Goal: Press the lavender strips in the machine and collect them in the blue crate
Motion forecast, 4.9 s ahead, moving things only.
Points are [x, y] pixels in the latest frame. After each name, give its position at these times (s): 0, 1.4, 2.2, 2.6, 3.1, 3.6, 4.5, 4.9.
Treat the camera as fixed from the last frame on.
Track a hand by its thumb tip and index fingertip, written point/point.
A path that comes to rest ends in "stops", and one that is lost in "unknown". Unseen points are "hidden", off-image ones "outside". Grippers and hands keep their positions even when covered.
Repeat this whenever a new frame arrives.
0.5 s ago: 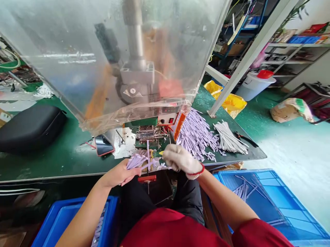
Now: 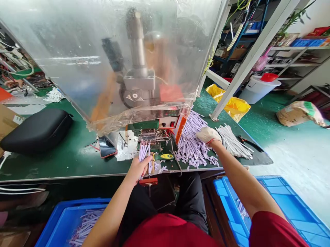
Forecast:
bundle of lavender strips: [143, 155] [123, 169] [120, 163] [142, 155] [131, 160] [119, 167] [123, 167] [133, 167]
lavender strip: [150, 157] [136, 160] hidden hidden hidden hidden hidden hidden
lavender strip: hidden [150, 159] [152, 158] [151, 158] [141, 159] [125, 166] [136, 162] hidden
left hand: [153, 155]/[153, 160] [133, 166]/[134, 176] [133, 162]/[132, 165] [152, 157]/[148, 164] [142, 161]/[141, 168] [127, 165]/[130, 168] [135, 168]/[135, 173] [142, 170]/[137, 175]
right hand: [197, 133]/[200, 136] [150, 145]/[155, 152] [196, 136]/[196, 138] [197, 136]/[197, 138] [193, 142]/[195, 148] [150, 152]/[152, 161] [148, 147]/[152, 153] [159, 148]/[161, 154]

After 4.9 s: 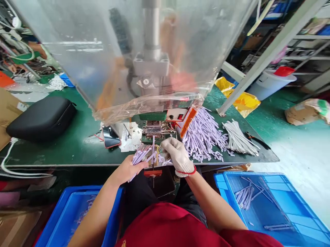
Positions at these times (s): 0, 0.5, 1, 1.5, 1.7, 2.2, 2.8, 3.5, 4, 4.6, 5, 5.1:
bundle of lavender strips: [139, 158] [146, 148] [139, 153] [124, 158] [124, 159] [133, 161] [135, 150] [133, 154] [123, 160] [135, 161] [131, 164] [130, 155]
lavender strip: [153, 150] [155, 150] [147, 149] [130, 157] [130, 158] [146, 154] hidden hidden hidden hidden hidden hidden
lavender strip: hidden hidden hidden [154, 149] [153, 149] [153, 152] [153, 152] [141, 148] [131, 157] [147, 155] hidden hidden
lavender strip: hidden hidden hidden hidden hidden hidden hidden [180, 157] [154, 149] stops
left hand: [147, 161]/[143, 166] [156, 148]/[155, 148] [149, 150]/[148, 157] [133, 156]/[134, 163] [133, 156]/[134, 166] [144, 161]/[143, 168] [145, 150]/[144, 151] [142, 150]/[142, 157] [133, 156]/[134, 163] [145, 162]/[142, 169] [143, 164]/[140, 170] [142, 155]/[141, 154]
right hand: [166, 141]/[167, 146] [196, 122]/[198, 125] unknown

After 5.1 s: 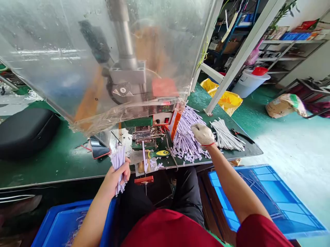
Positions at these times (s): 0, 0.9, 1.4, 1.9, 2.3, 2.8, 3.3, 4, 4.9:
bundle of lavender strips: [119, 165] [118, 164] [113, 169] [121, 171] [134, 167] [135, 158] [122, 163] [109, 172] [127, 170]
lavender strip: [144, 156] [127, 162] [122, 167] [135, 160] hidden hidden hidden hidden hidden
lavender strip: hidden [149, 162] [142, 157] [143, 156] [143, 156] [145, 156] [129, 158] [114, 169] [139, 168]
lavender strip: hidden hidden hidden hidden hidden hidden [198, 119] [142, 156] [143, 155]
left hand: [131, 163]/[131, 162] [128, 160]/[129, 167] [124, 165]/[125, 172] [131, 171]/[130, 176] [139, 174]/[134, 180] [145, 155]/[144, 155] [131, 159]/[130, 166] [119, 167]/[121, 173] [133, 170]/[126, 181]
right hand: [192, 128]/[192, 129] [147, 151]/[150, 158] [141, 147]/[143, 153] [148, 146]/[147, 144] [163, 142]/[163, 148] [185, 121]/[186, 123] [193, 128]/[191, 133] [141, 150]/[141, 158] [165, 137]/[166, 142]

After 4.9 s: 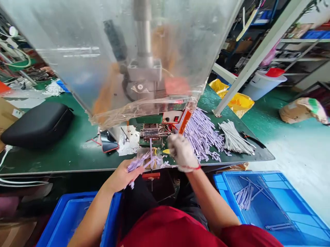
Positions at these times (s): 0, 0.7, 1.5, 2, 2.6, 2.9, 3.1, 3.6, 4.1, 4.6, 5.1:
bundle of lavender strips: [136, 165] [140, 153] [122, 164] [123, 162] [136, 166] [125, 174] [120, 164] [143, 152] [129, 158] [121, 165] [126, 166]
lavender strip: [151, 152] [148, 151] [129, 163] [130, 163] hidden hidden hidden hidden hidden hidden hidden
lavender strip: hidden hidden [151, 153] [150, 155] [150, 153] [150, 153] [150, 153] [150, 152] [137, 157] [129, 163] [139, 157]
lavender strip: hidden hidden hidden hidden hidden hidden hidden hidden [158, 159] [148, 153] [144, 157]
left hand: [142, 165]/[135, 175] [149, 152]/[148, 158] [132, 162]/[133, 167] [133, 161]/[134, 167] [144, 168]/[139, 175] [137, 177]/[130, 186] [130, 162]/[129, 169] [151, 150]/[151, 156] [137, 156]/[138, 162] [130, 160]/[132, 168] [137, 164]/[136, 171]
right hand: [175, 135]/[175, 141] [200, 122]/[199, 122] [149, 143]/[153, 148] [148, 142]/[153, 146] [148, 151]/[150, 157] [182, 134]/[177, 143] [187, 144]/[186, 144] [197, 119]/[197, 119] [154, 149]/[158, 156] [147, 144]/[150, 149] [144, 145]/[146, 149]

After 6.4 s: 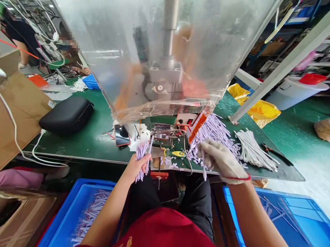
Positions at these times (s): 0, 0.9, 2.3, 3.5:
bundle of lavender strips: [141, 156] [131, 162] [151, 150] [134, 162]
lavender strip: [150, 152] [138, 159] hidden hidden
lavender strip: [204, 161] [157, 153] [157, 154] [142, 161]
left hand: [151, 153]/[150, 160] [141, 160]/[142, 166] [159, 150]/[157, 156] [143, 159]/[144, 168]
right hand: [200, 142]/[199, 148] [156, 142]/[159, 148] [208, 128]/[206, 129] [160, 142]/[161, 148]

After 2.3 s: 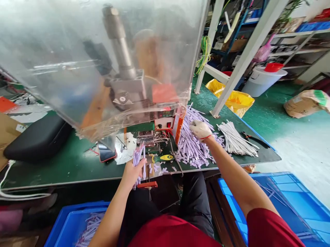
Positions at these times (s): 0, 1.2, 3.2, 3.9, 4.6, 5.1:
bundle of lavender strips: [138, 160] [120, 177] [116, 175] [113, 179] [114, 180] [121, 176]
lavender strip: [144, 162] [128, 173] hidden hidden hidden hidden
lavender strip: hidden [147, 160] [127, 167] [123, 172] [123, 177] [137, 165]
lavender strip: hidden hidden hidden [152, 165] [146, 160] [142, 163]
left hand: [145, 158]/[145, 164] [128, 172]/[131, 181] [130, 174]/[123, 182] [123, 175]/[125, 180] [124, 176]/[127, 184] [132, 175]/[132, 181]
right hand: [191, 126]/[191, 127] [144, 150]/[147, 156] [200, 131]/[200, 133] [148, 156]/[151, 162] [143, 152]/[145, 158] [143, 152]/[145, 156]

